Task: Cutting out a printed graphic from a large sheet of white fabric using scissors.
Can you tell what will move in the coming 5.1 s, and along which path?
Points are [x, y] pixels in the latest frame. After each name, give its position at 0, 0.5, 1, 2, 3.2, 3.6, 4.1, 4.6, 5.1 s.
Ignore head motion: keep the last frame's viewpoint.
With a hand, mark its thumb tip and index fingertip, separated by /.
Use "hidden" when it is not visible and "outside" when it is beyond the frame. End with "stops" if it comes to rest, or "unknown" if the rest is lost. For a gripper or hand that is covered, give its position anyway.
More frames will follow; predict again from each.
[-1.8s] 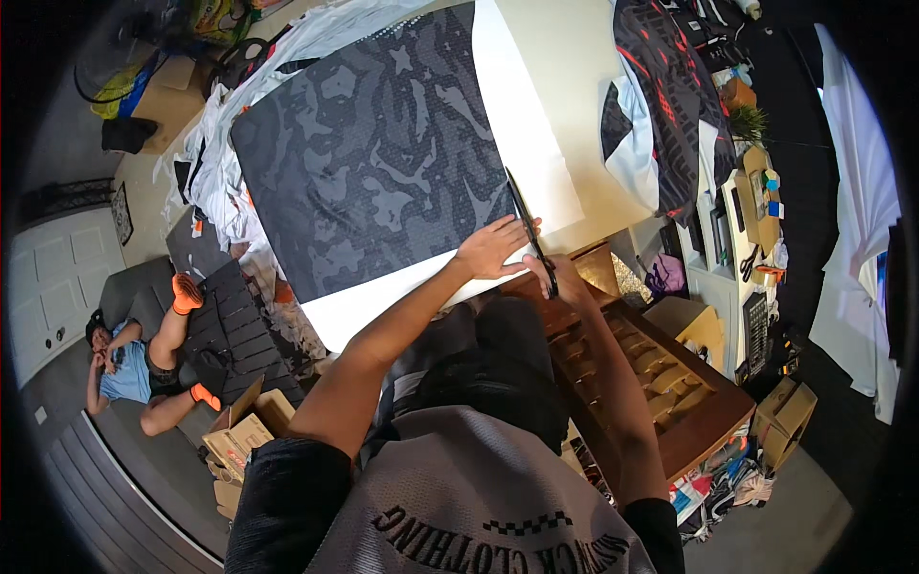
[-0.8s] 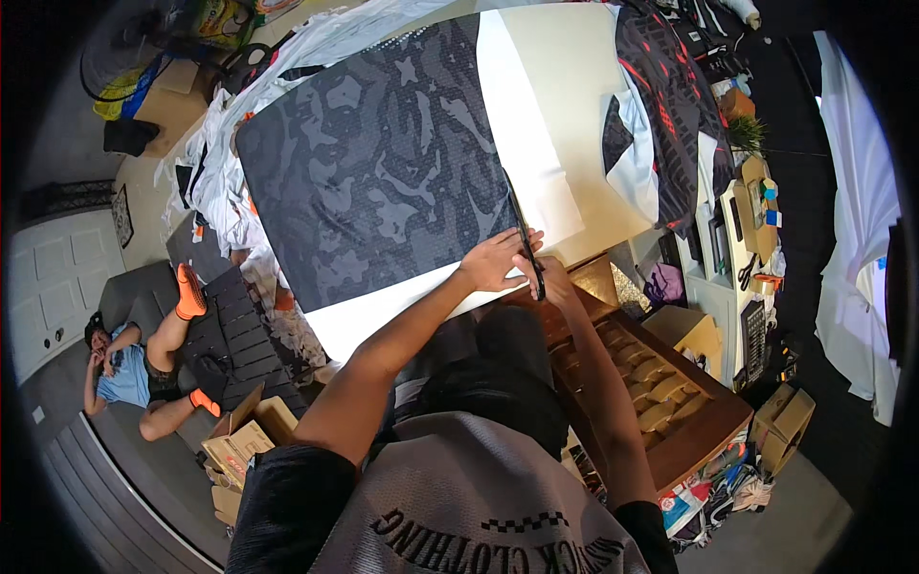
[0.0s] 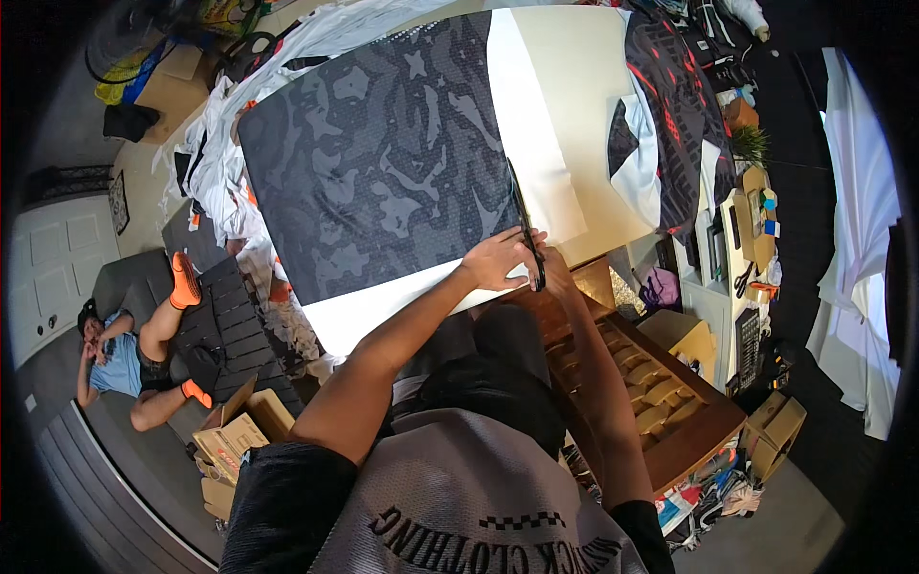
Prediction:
black tailor scissors: [527, 232] [528, 228] [527, 227] [524, 225] [521, 209] [522, 203] [521, 205] [519, 197] [519, 195]
right hand: [518, 247]/[522, 266] [517, 241]/[523, 262] [516, 241]/[523, 259] [514, 233]/[521, 257] [512, 226]/[522, 252] [513, 222]/[524, 249] [513, 224]/[525, 250] [507, 212]/[522, 240] [505, 211]/[520, 238]

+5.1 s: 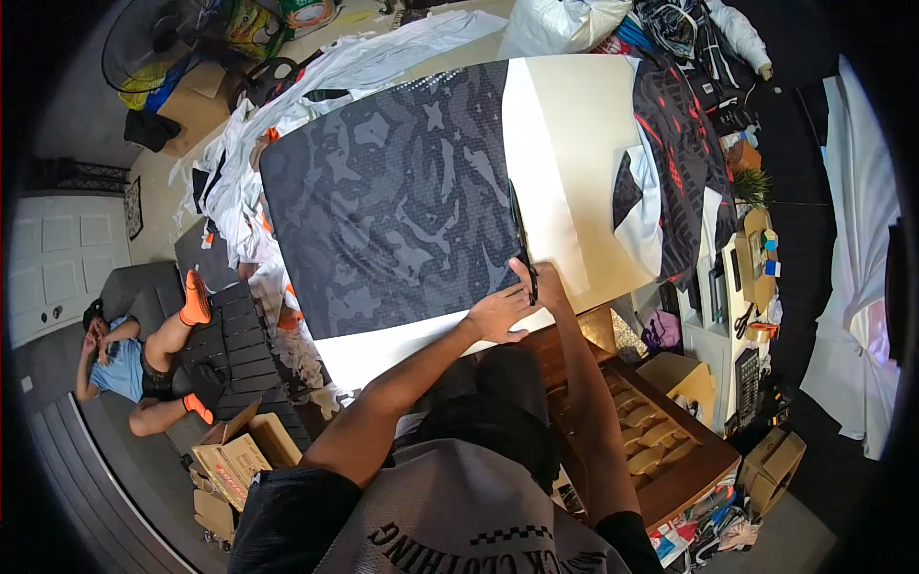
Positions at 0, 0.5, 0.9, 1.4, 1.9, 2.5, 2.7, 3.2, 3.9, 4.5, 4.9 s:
black tailor scissors: [526, 247] [522, 232] [521, 231] [520, 221] [518, 210] [514, 205] [513, 202] [513, 197] [509, 187] [508, 180] [507, 178]
right hand: [512, 262]/[525, 288] [509, 245]/[521, 274] [508, 244]/[521, 273] [505, 235]/[519, 264] [503, 224]/[514, 253] [502, 217]/[513, 246] [502, 212]/[512, 241] [500, 204]/[509, 234] [499, 193]/[505, 225] [496, 188]/[504, 219] [498, 185]/[505, 217]

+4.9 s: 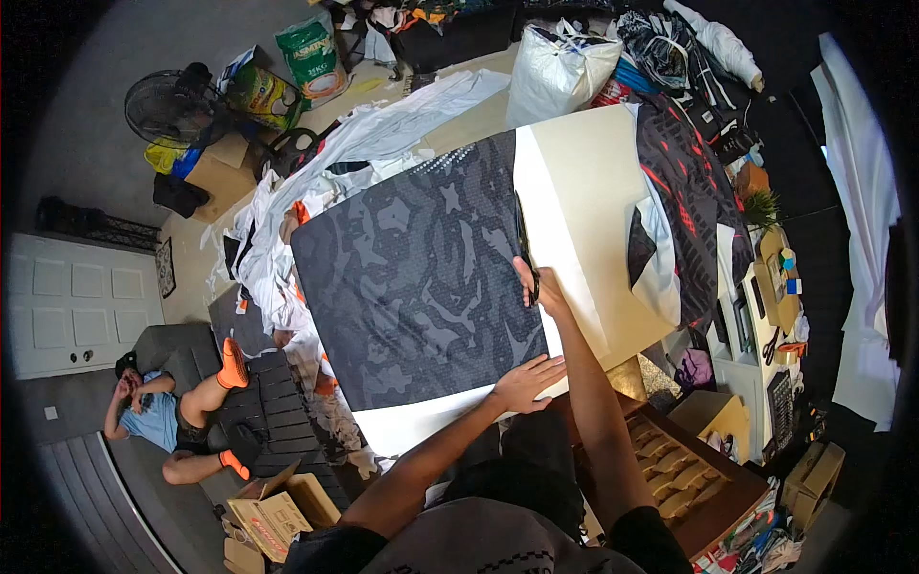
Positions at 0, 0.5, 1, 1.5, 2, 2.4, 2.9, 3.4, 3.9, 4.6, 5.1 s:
black tailor scissors: [524, 251] [523, 248] [521, 245] [520, 237] [520, 233] [517, 231] [517, 227] [516, 222] [516, 217] [517, 210] [518, 204]

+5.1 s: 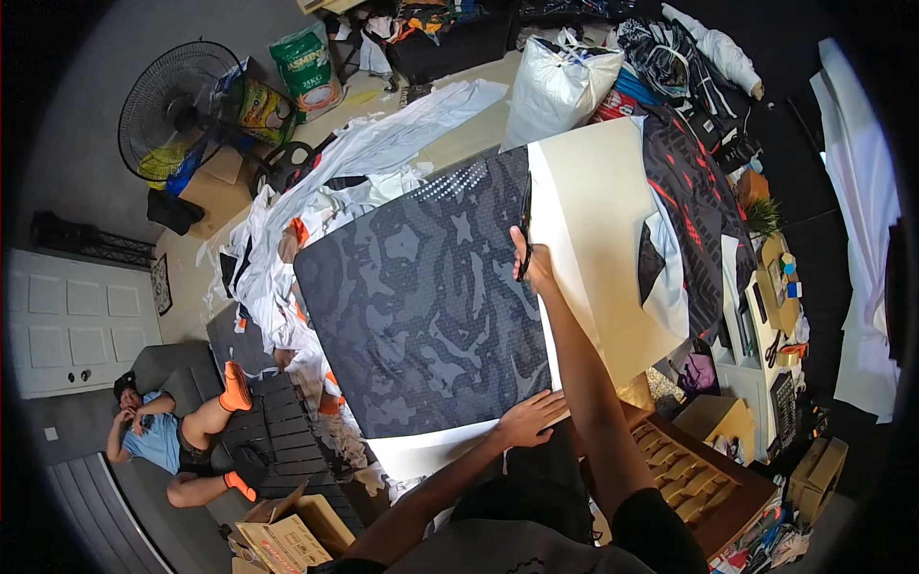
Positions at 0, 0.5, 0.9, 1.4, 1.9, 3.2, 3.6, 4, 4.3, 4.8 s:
black tailor scissors: [526, 225] [528, 222] [532, 220] [533, 212] [532, 213] [556, 316] [560, 317] [571, 377] [586, 418] [581, 447]
white fabric with dark camouflage print: [428, 303] [430, 302] [432, 300] [434, 298] [433, 298] [434, 300] [427, 310] [433, 348] [440, 347] [429, 357]
left hand: [554, 429]/[566, 407] [554, 430]/[566, 408] [549, 432]/[570, 405] [547, 433]/[570, 405] [549, 434]/[568, 408] [412, 440]/[400, 410] [407, 414]/[404, 409] [415, 455]/[414, 453] [426, 492]/[427, 489] [434, 491]/[431, 484]
right hand: [514, 229]/[519, 260] [517, 225]/[522, 255] [519, 223]/[526, 253] [519, 215]/[526, 245] [518, 216]/[526, 245] [547, 354]/[561, 352] [556, 359]/[564, 357] [572, 405]/[576, 402] [577, 446]/[582, 445] [564, 471]/[566, 472]

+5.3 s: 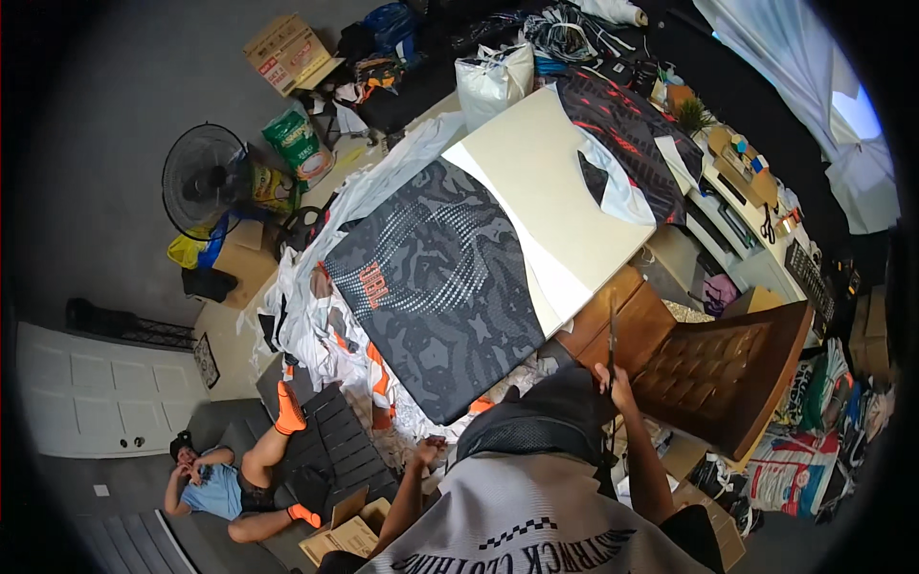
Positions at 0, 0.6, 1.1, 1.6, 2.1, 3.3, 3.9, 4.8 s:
black tailor scissors: [612, 349] [541, 292] [535, 281] [535, 279] [533, 281] [535, 280] [536, 281] [533, 272]
left hand: [444, 445]/[439, 439] [383, 360]/[365, 358] [401, 358]/[384, 356] stops
right hand: [597, 369]/[600, 384] [528, 299]/[542, 321] [526, 287]/[540, 310] [526, 288]/[540, 310] [523, 289]/[538, 312] [524, 289]/[540, 311] [526, 292]/[544, 313] [527, 282]/[543, 303]

